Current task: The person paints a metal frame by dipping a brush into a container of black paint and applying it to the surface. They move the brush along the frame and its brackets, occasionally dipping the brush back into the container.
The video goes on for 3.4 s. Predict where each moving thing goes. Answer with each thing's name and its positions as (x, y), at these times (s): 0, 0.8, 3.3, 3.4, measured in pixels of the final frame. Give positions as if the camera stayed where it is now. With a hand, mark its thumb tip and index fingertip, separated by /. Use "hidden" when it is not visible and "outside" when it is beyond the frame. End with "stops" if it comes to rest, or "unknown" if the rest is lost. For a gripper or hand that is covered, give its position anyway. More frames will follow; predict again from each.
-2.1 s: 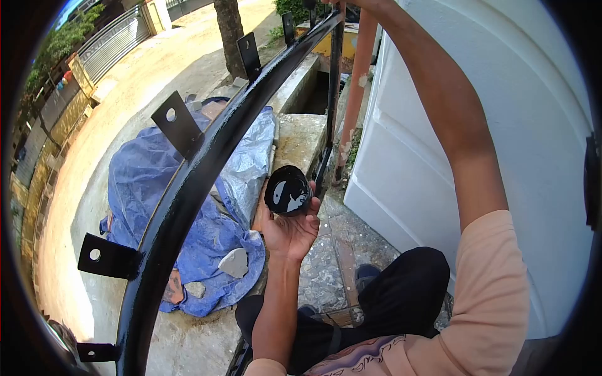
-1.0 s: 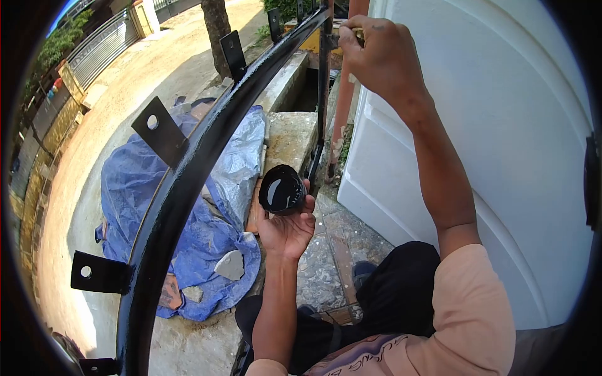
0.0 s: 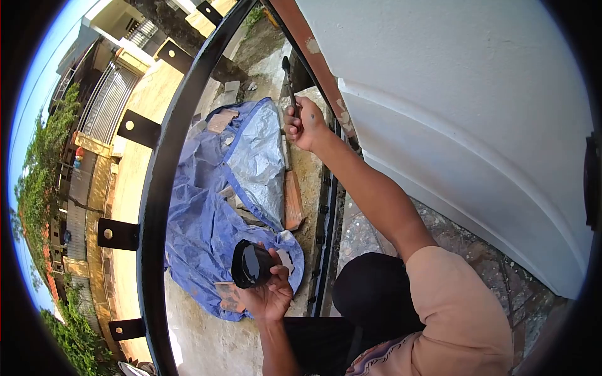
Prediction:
small black paint container: (253, 264) (265, 264) (260, 237) (259, 236)
dark-handled paintbrush: (292, 91) (270, 53) hidden hidden
left hand: (244, 267)/(260, 244) (255, 267)/(270, 244) (246, 243)/(260, 224) (246, 243)/(259, 224)
right hand: (293, 99)/(292, 111) (273, 55)/(267, 70) outside outside

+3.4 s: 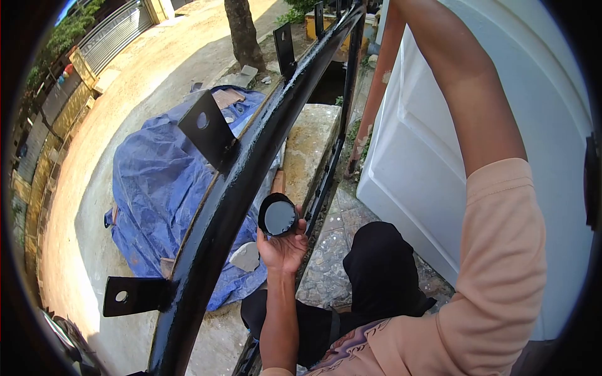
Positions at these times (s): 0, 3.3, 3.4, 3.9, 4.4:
right hand: outside outside outside outside (398, 9)/(395, 3)

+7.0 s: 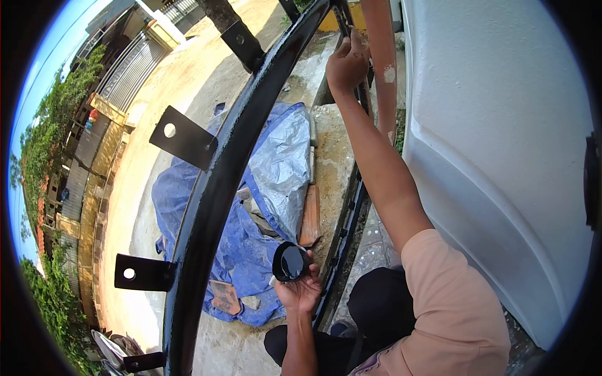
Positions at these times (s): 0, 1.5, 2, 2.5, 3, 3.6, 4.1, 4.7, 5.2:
small black paint container: (291, 262) (291, 260) (292, 261) (292, 261) (291, 262) (292, 263) (291, 263) (288, 286) (308, 295)
dark-handled paintbrush: (351, 33) (351, 25) (349, 25) (346, 26) (348, 36) (355, 63) (356, 57) (357, 230) (350, 200)
left hand: (279, 266)/(296, 249) (278, 262)/(297, 247) (279, 263)/(297, 247) (279, 263)/(298, 248) (278, 265)/(297, 249) (280, 266)/(298, 248) (278, 266)/(296, 249) (275, 287)/(296, 269) (299, 296)/(319, 273)
right hand: (349, 40)/(355, 32) (352, 28)/(357, 27) (349, 30)/(351, 31) (344, 29)/(340, 33) (346, 39)/(341, 42) (351, 66)/(346, 68) (350, 70)/(343, 73) (366, 231)/(360, 227) (355, 215)/(346, 205)

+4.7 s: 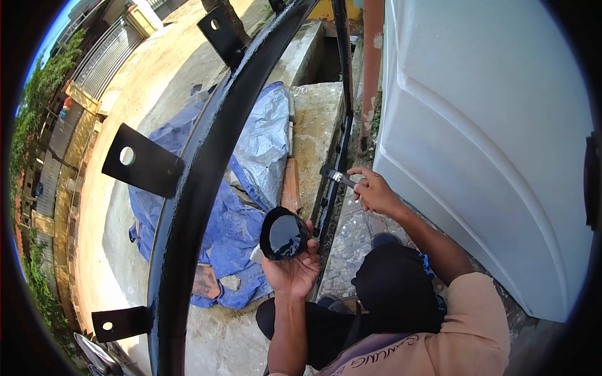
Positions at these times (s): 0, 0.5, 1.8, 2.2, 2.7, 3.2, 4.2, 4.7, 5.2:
small black paint container: (284, 234) (308, 240) (291, 318) outside outside outside outside outside outside
dark-handled paintbrush: (346, 181) (340, 149) (273, 140) (226, 310) (226, 245) (246, 265) outside outside outside
left hand: (270, 235)/(293, 215) (298, 240)/(316, 217) (277, 329)/(285, 295) outside outside outside outside outside outside
right hand: (355, 182)/(349, 180) (346, 162)/(336, 155) (280, 161)/(267, 143) (241, 300)/(220, 302) (257, 258)/(244, 243) (248, 268)/(252, 258) outside outside outside

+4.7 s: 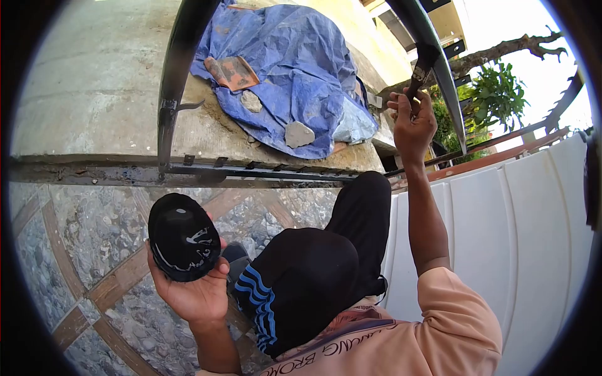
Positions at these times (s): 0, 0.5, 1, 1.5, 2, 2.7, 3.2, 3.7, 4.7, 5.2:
small black paint container: (184, 237) (193, 232) (192, 228) (203, 227) (220, 221) (230, 194) (221, 200) (218, 210) (205, 195) (259, 120)
dark-handled paintbrush: (416, 83) (413, 96) (401, 87) (356, 17) (317, 18) (293, 7) outside (297, 77) (299, 153) (388, 208)
left hand: (148, 250)/(173, 211) (157, 245)/(184, 206) (156, 239)/(183, 202) (159, 242)/(191, 205) (183, 233)/(223, 192) (207, 198)/(235, 164) (199, 206)/(226, 170) (197, 215)/(221, 174) (205, 196)/(209, 169) (255, 108)/(268, 108)
right hand: (402, 99)/(402, 98) (400, 108)/(400, 105) (388, 102)/(386, 99) (347, 47)/(353, 34) (314, 41)/(325, 23) (291, 42)/(297, 15) (297, 22)/(307, 1) (314, 33)/(304, 28) (311, 159)/(298, 152) (393, 221)/(382, 210)

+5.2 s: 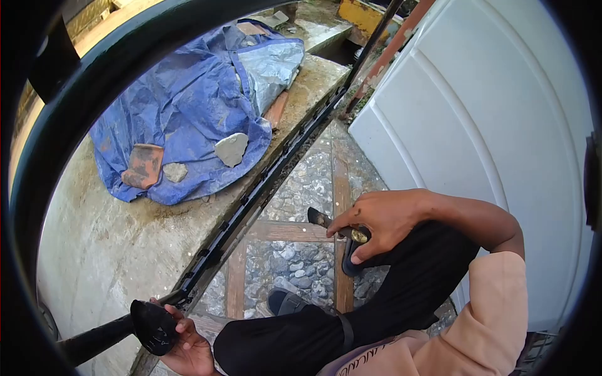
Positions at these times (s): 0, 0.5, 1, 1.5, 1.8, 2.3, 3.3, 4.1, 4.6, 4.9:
small black paint container: (155, 327) (195, 213) (261, 177) (247, 185) (244, 187) (248, 184) (353, 69) (373, 48) (382, 54) (386, 54)
dark-handled paintbrush: (339, 227) (407, 160) (402, 143) (385, 159) (380, 160) (367, 160) (457, 46) (447, 42) (430, 36) (418, 37)
left hand: (146, 332)/(149, 300) (169, 219)/(207, 182) (229, 181)/(267, 158) (217, 188)/(253, 164) (213, 187)/(252, 165) (214, 183)/(257, 163) (339, 61)/(363, 63) (354, 43)/(378, 46) (363, 47)/(385, 53) (367, 45)/(389, 53)
right hand: (352, 250)/(336, 229) (399, 174)/(400, 172) (399, 159)/(400, 155) (387, 178)/(388, 173) (378, 177)/(382, 172) (367, 177)/(368, 171) (455, 50)/(454, 39) (454, 46)/(451, 40) (438, 34)/(433, 34) (422, 32)/(419, 36)

